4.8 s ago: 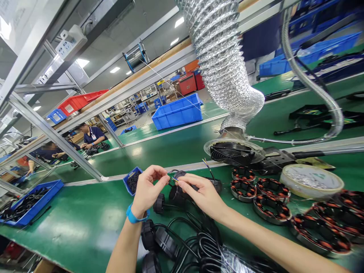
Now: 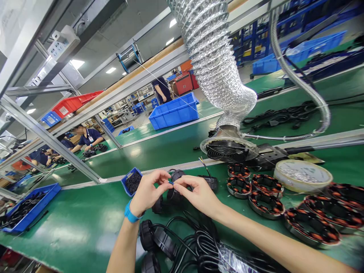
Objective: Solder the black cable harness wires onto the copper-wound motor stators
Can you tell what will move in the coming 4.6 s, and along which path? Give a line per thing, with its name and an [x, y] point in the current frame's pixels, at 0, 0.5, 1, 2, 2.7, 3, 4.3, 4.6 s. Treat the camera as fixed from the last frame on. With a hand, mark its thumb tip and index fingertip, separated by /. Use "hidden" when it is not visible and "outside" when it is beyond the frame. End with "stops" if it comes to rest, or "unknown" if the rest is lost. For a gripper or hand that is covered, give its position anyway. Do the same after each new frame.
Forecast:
black cable harness with round cap: [175, 196] [174, 196] [175, 196] [185, 197] [170, 196] [157, 191] stops
black cable harness with round cap: [158, 206] [158, 206] [158, 206] [158, 206] [158, 206] [158, 206] [156, 214] [156, 208]
left hand: [172, 184]/[171, 179] [169, 172]/[164, 168] [166, 169]/[161, 168] [169, 176]/[167, 176] [158, 172]/[155, 159] [136, 177]/[136, 178] [134, 180]/[138, 178] [139, 178]/[142, 179]
right hand: [174, 184]/[173, 191] [175, 181]/[178, 190] [174, 181]/[176, 189] [173, 183]/[170, 175] [184, 173]/[183, 158] [183, 173]/[184, 155] [144, 198]/[140, 198] [143, 187]/[146, 192]

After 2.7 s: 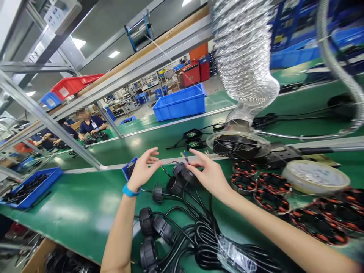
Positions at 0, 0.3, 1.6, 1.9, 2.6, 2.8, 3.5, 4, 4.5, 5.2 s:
black cable harness with round cap: [176, 187] [168, 179] stops
black cable harness with round cap: [158, 193] [158, 193] [154, 203] [154, 197] stops
left hand: [162, 162]/[158, 149] [137, 166]/[136, 167] [135, 169]/[139, 167] [141, 167]/[143, 168] [144, 169]/[144, 168] [143, 169]/[143, 167] [146, 169]/[146, 170] [145, 168]/[143, 166] stops
right hand: [188, 165]/[188, 150] [187, 165]/[190, 147] [145, 187]/[141, 186] [145, 177]/[147, 181] [147, 175]/[149, 179] [147, 175]/[148, 179] [148, 175]/[148, 179] stops

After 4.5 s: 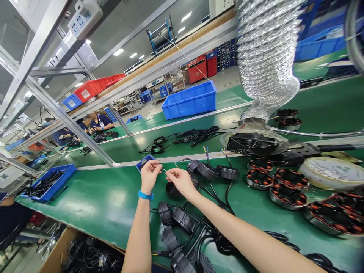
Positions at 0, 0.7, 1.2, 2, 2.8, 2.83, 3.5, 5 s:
black cable harness with round cap: [173, 191] [173, 190] [173, 190] [173, 190] [174, 190] [173, 191] [174, 191] [191, 178]
black cable harness with round cap: [165, 213] [165, 213] [165, 213] [165, 213] [165, 213] [165, 213] [165, 213] [176, 186]
left hand: [162, 165]/[160, 163] [163, 166]/[160, 164] [164, 167]/[164, 168] [162, 164]/[161, 160] [168, 170]/[167, 169] [167, 170]/[167, 169] [171, 176]/[169, 167] [146, 172]/[146, 173]
right hand: [166, 172]/[166, 176] [166, 173]/[165, 177] [167, 172]/[166, 175] [166, 173]/[165, 177] [167, 173]/[166, 175] [167, 174]/[166, 175] [169, 178]/[168, 169] [162, 210]/[162, 210]

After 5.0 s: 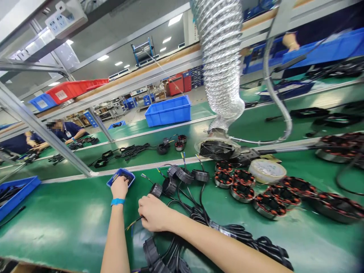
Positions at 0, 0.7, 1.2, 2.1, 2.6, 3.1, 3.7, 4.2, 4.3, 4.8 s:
left hand: [127, 180]/[126, 181] [124, 176]/[124, 177] [125, 175]/[125, 177] [144, 172]/[143, 171] [143, 172]/[141, 171] [144, 172]/[143, 172] [145, 173]/[144, 173] [145, 172]/[143, 172] stops
right hand: [142, 219]/[143, 219] [149, 176]/[145, 180] [151, 176]/[152, 189] [151, 174]/[147, 180] stops

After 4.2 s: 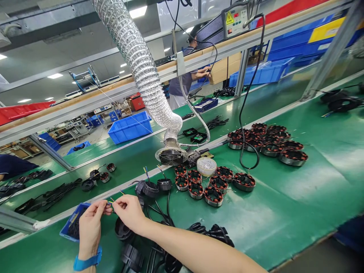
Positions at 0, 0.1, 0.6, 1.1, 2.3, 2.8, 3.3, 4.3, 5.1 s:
left hand: [107, 202]/[106, 202] [105, 202]/[105, 202] [105, 202]/[104, 202] [105, 203]/[105, 202] [109, 200]/[110, 202] [112, 200]/[113, 196] [103, 200]/[98, 192] [102, 201]/[101, 193] [97, 198]/[103, 196]
right hand: [115, 204]/[111, 209] [115, 204]/[111, 209] [115, 205]/[110, 210] [115, 205]/[110, 210] [114, 203]/[112, 209] [115, 201]/[112, 209] [114, 202]/[112, 210] [110, 206]/[111, 215] [111, 206]/[111, 217]

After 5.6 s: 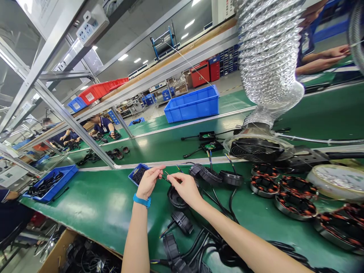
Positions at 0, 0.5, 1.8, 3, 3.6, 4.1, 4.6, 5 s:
black cable harness with round cap: [177, 196] [177, 197] [176, 197] [175, 193] [175, 191] [182, 188] stops
black cable harness with round cap: [183, 222] [183, 222] [183, 222] [183, 222] [183, 222] [178, 226] [178, 214] [174, 206]
left hand: [162, 170]/[165, 166] [163, 171]/[164, 171] [163, 171]/[164, 172] [164, 170]/[161, 166] [154, 166]/[154, 163] [150, 175]/[148, 172] [145, 170]/[147, 170] [145, 171]/[148, 170]
right hand: [169, 175]/[168, 184] [168, 177]/[166, 183] [168, 178]/[166, 184] [171, 178]/[169, 181] [182, 167]/[182, 172] [159, 234]/[160, 226] [164, 205]/[164, 206] [162, 188]/[157, 190]

